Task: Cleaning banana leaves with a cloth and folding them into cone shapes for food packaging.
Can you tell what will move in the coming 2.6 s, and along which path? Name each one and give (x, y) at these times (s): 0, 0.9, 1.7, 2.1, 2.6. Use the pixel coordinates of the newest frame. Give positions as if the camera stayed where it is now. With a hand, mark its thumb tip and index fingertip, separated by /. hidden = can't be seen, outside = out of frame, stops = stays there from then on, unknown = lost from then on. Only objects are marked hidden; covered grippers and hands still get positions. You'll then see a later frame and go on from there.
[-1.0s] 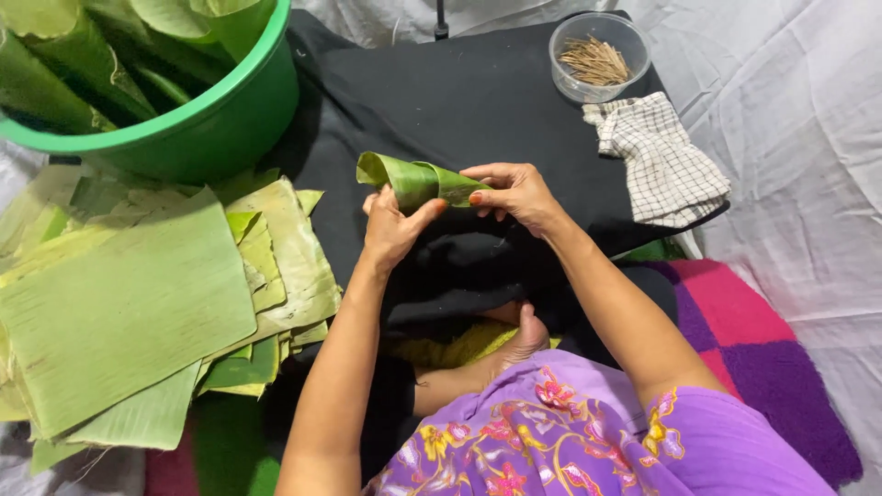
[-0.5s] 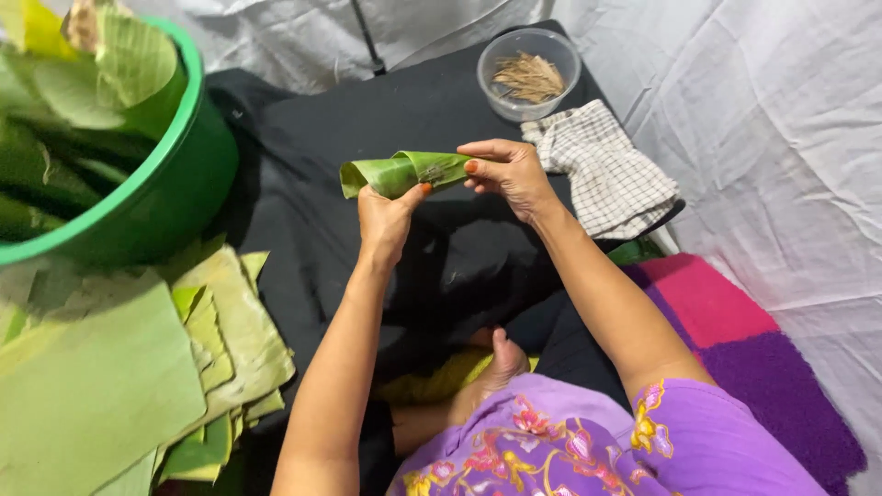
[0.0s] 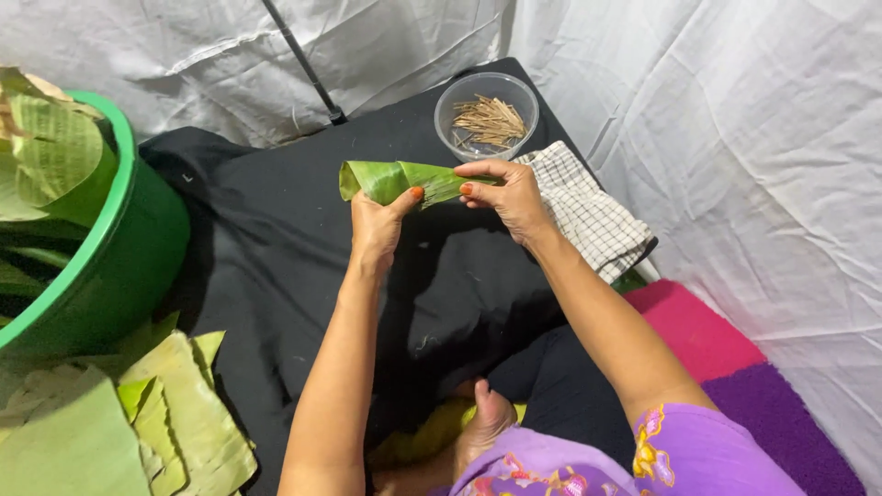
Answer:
green banana leaf cone: (404, 183) (418, 173) (417, 151) (381, 156) (458, 155)
left hand: (430, 191)/(409, 180) (396, 177)/(386, 187) (412, 176)/(340, 161) (432, 186)/(426, 166) (431, 195)/(439, 179)
right hand: (462, 186)/(462, 167) (475, 180)/(476, 163) (478, 179)/(481, 161) (455, 204)/(454, 188) (483, 182)/(476, 165)

